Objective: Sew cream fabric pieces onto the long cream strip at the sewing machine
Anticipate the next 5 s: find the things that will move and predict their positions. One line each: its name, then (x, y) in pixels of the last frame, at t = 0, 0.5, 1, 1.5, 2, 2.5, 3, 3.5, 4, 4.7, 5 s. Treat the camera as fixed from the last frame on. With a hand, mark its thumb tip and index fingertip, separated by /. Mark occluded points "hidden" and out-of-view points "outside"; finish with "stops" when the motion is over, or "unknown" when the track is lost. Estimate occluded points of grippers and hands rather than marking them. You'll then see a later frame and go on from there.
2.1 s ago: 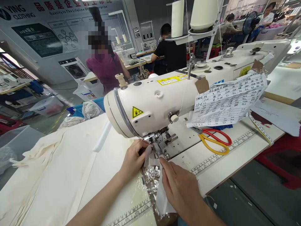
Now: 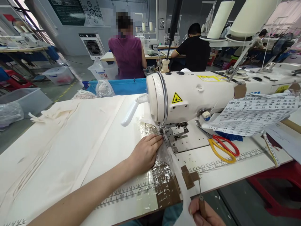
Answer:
wooden-handled awl: hidden hidden (191, 184) (183, 172) (178, 162) (177, 159) (154, 173) (171, 150) stops
sheer cream fabric piece: (179, 177) (177, 188) (176, 188) (170, 180) (167, 173) (165, 172) (154, 178) (160, 158) stops
left hand: (155, 148)/(165, 140) (155, 148)/(165, 141) (155, 144)/(166, 142) (158, 146)/(166, 145) (158, 148)/(165, 146) (156, 147)/(162, 139) (159, 138)/(159, 143) (157, 134)/(160, 138) stops

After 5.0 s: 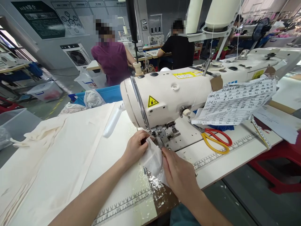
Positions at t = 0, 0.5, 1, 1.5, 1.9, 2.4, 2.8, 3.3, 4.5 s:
wooden-handled awl: (162, 151) (162, 150) (162, 149) (165, 159) (181, 189) (177, 186) (174, 179) (170, 174) (164, 168)
sheer cream fabric piece: (153, 160) (154, 160) (153, 159) (156, 168) (164, 177) (166, 182) (165, 178) (164, 174) (157, 161)
left hand: (148, 139)/(151, 140) (147, 142)/(152, 139) (144, 141)/(149, 141) (148, 142)/(155, 144) (153, 151)/(158, 143) (151, 153)/(159, 144) (153, 154)/(157, 142) (156, 158)/(160, 145) (150, 151)/(155, 142)
right hand: (166, 157)/(161, 149) (167, 157)/(162, 148) (166, 158)/(162, 148) (171, 168)/(167, 154) (189, 197)/(178, 188) (185, 195)/(174, 179) (182, 187)/(172, 173) (177, 181)/(168, 168) (171, 175)/(161, 165)

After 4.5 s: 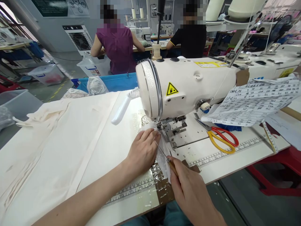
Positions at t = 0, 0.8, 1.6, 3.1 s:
wooden-handled awl: (169, 161) (170, 161) (193, 158) (164, 143)
sheer cream fabric piece: (162, 154) (161, 143) (148, 130) (143, 122)
left hand: (155, 143)/(160, 135) (164, 152)/(165, 140) (165, 155)/(166, 141) (157, 144)/(160, 137)
right hand: (176, 168)/(167, 158) (177, 170)/(168, 159) (190, 161)/(184, 154) (167, 156)/(162, 144)

